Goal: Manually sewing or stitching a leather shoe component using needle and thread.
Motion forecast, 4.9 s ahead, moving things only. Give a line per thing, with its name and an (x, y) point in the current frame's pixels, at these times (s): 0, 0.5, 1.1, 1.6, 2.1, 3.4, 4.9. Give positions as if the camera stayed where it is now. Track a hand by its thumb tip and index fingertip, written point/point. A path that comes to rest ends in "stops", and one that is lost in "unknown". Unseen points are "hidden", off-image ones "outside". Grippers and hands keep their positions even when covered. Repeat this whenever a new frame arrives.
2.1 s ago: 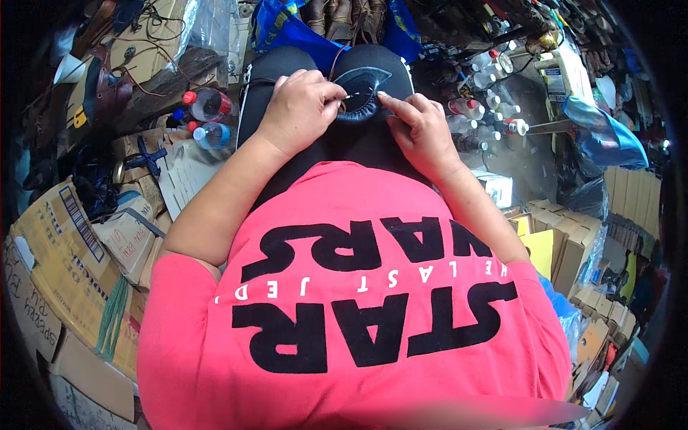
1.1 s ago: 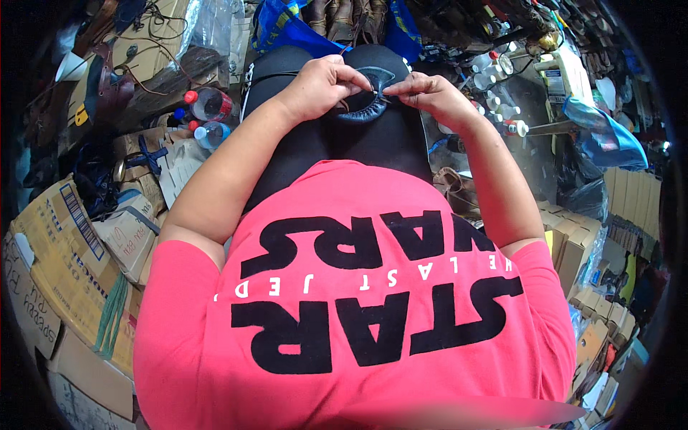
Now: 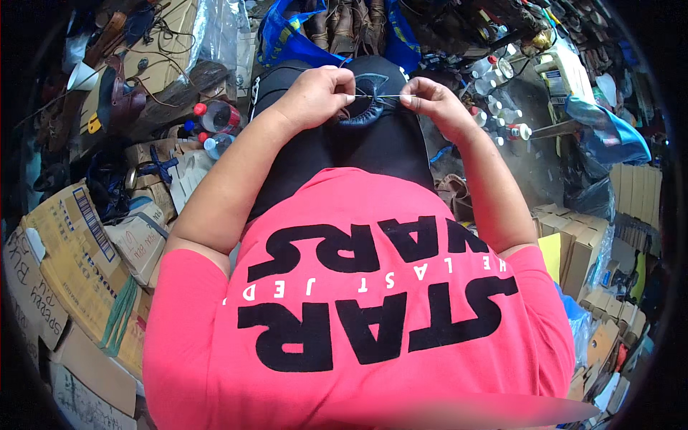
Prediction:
metal sewing needle: (391, 97) (434, 69) (413, 98) hidden hidden (386, 96) hidden
long dark thread: (282, 73) (404, 86) (347, 97) (275, 100) (310, 92) (273, 74) (349, 114)
left hand: (352, 100)/(350, 97) (364, 96)/(363, 92) (293, 96)/(293, 93) (388, 138)/(372, 143) (26, 161)/(23, 162) (372, 99)/(368, 90) (347, 102)/(347, 87)
right hand: (400, 101)/(403, 100) (431, 77)/(433, 71) (429, 103)/(422, 99) (363, 75)/(356, 82) (545, 185)/(547, 182) (402, 94)/(396, 89) (395, 92)/(393, 95)

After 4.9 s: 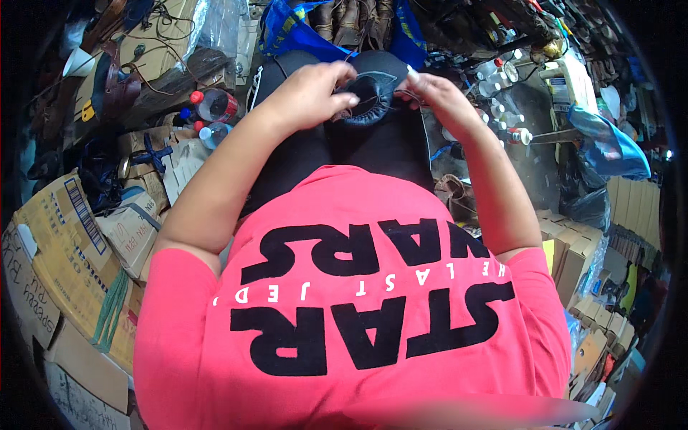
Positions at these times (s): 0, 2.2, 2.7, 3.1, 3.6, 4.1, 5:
long dark thread: (349, 110) hidden hidden hidden (380, 190) (430, 178) (304, 145)
right hand: (398, 90)/(396, 92) (493, 48)/(477, 27) (497, 39)/(474, 20) (566, 35)/outside (364, 102)/(377, 97) (381, 111)/(399, 113) (410, 114)/(398, 102)

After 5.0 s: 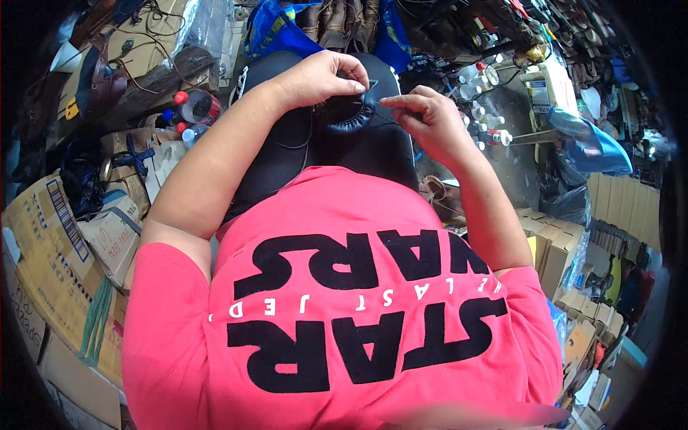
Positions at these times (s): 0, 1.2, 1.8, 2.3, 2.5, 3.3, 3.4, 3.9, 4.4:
long dark thread: (292, 145) (294, 144) (295, 143) (295, 139) (296, 130) (293, 155) (293, 154) (294, 156) (328, 134)
left hand: (362, 89)/(366, 89) (367, 96)/(375, 95) (367, 99)/(378, 95) (362, 101)/(375, 93) (344, 75)/(362, 69) (333, 97)/(349, 93) (332, 98)/(349, 93) (351, 100)/(360, 95) (354, 105)/(355, 100)
right hand: (399, 116)/(388, 103) (394, 115)/(390, 112) (391, 115)/(381, 106) (387, 114)/(379, 106) (384, 113)/(378, 102) (400, 112)/(376, 104) (397, 111)/(375, 103) (384, 111)/(370, 102) (373, 111)/(370, 104)

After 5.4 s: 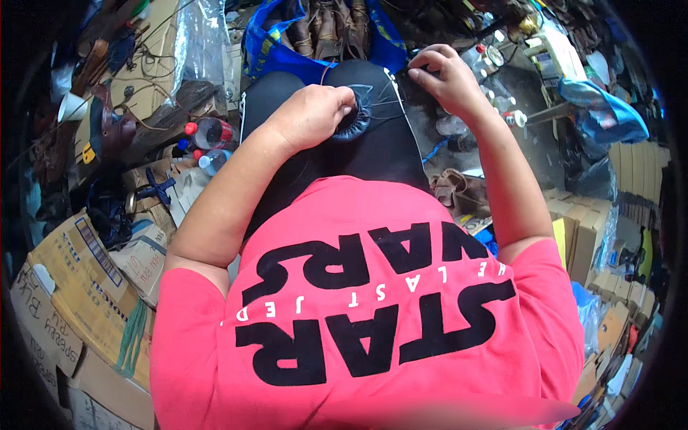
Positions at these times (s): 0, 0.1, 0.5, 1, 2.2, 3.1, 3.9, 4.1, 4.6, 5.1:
leather shoe with black padded collar: (355, 114) (352, 114) (335, 114) (335, 114) (335, 114) (345, 114) (349, 118) (349, 119) (347, 116) (347, 108)
metal sewing needle: (402, 72) (391, 79) hidden hidden hidden (377, 88) (373, 106) (368, 108) (407, 85) (440, 68)
long dark thread: (385, 102) (382, 100) (357, 106) (304, 161) (304, 101) (379, 96) (363, 103) (359, 104) (349, 108) (339, 91)
left hand: (344, 108)/(344, 105) (342, 109)/(343, 104) (295, 115)/(299, 111) (302, 118)/(306, 115) (46, 150)/(40, 138) (347, 96)/(350, 81) (357, 107)/(363, 101) (355, 112)/(366, 103) (345, 94)/(343, 78) (276, 68)/(288, 72)
right hand: (411, 78)/(413, 70) (399, 86)/(401, 78) (413, 105)/(414, 103) (346, 79)/(353, 74) (518, 155)/(520, 149) (395, 91)/(385, 83) (386, 109)/(378, 104) (393, 114)/(381, 110) (375, 99)/(372, 101) (450, 54)/(427, 58)

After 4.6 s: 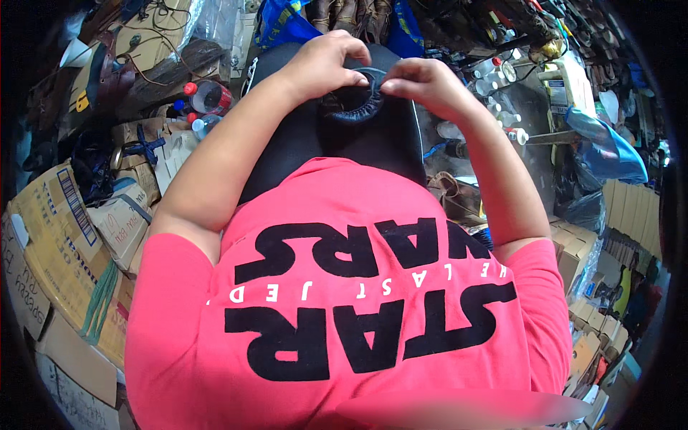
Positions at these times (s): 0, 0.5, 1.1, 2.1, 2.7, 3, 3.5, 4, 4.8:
metal sewing needle: (424, 80) (459, 71) hidden hidden (416, 91) (377, 98) (383, 102) (380, 93) hidden
long dark thread: (360, 91) (354, 72) (328, 77) (406, 104) (395, 108) (385, 116) hidden hidden hidden
left hand: (359, 76)/(360, 60) (296, 37)/(306, 44) (231, 71)/(235, 46) (351, 75)/(357, 68) (370, 91)/(369, 85) (364, 89)/(375, 85) (363, 89)/(378, 85) (369, 91)/(377, 87) (363, 82)/(377, 75)
right hand: (389, 87)/(385, 89) (471, 60)/(448, 59) (457, 117)/(455, 99) (480, 120)/(491, 115) (426, 111)/(430, 120) (396, 110)/(390, 100) (392, 109)/(390, 101) (395, 99)/(387, 95) (378, 101)/(380, 94)

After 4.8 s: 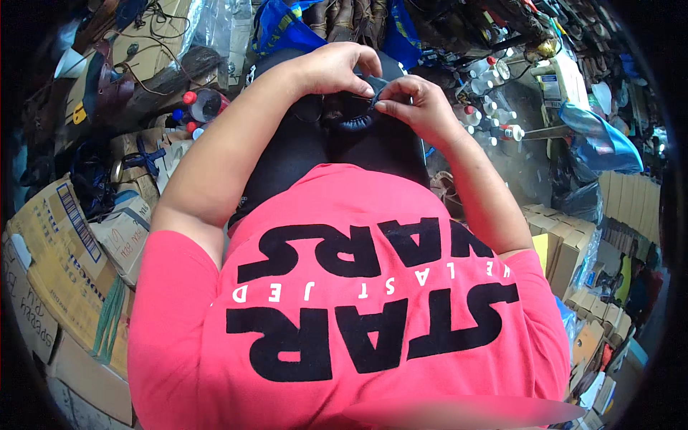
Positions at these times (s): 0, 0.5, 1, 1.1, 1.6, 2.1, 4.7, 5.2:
metal sewing needle: hidden (348, 92) (364, 98) (363, 98) (371, 99) (377, 102) hidden (382, 93)
long dark thread: hidden (288, 64) (286, 63) (285, 63) (296, 60) (297, 67) (352, 89) (394, 105)
left hand: (366, 88)/(378, 80) (324, 96)/(336, 88) (328, 94)/(352, 92) (330, 94)/(351, 91) (353, 99)/(367, 93) (357, 103)/(361, 94) (68, 57)/(68, 42) (368, 93)/(365, 84)
right hand: (382, 106)/(383, 99) (393, 127)/(377, 106) (405, 108)/(382, 99) (404, 109)/(382, 99) (394, 114)/(380, 102) (381, 109)/(377, 98) (506, 176)/(499, 164) (399, 96)/(394, 89)

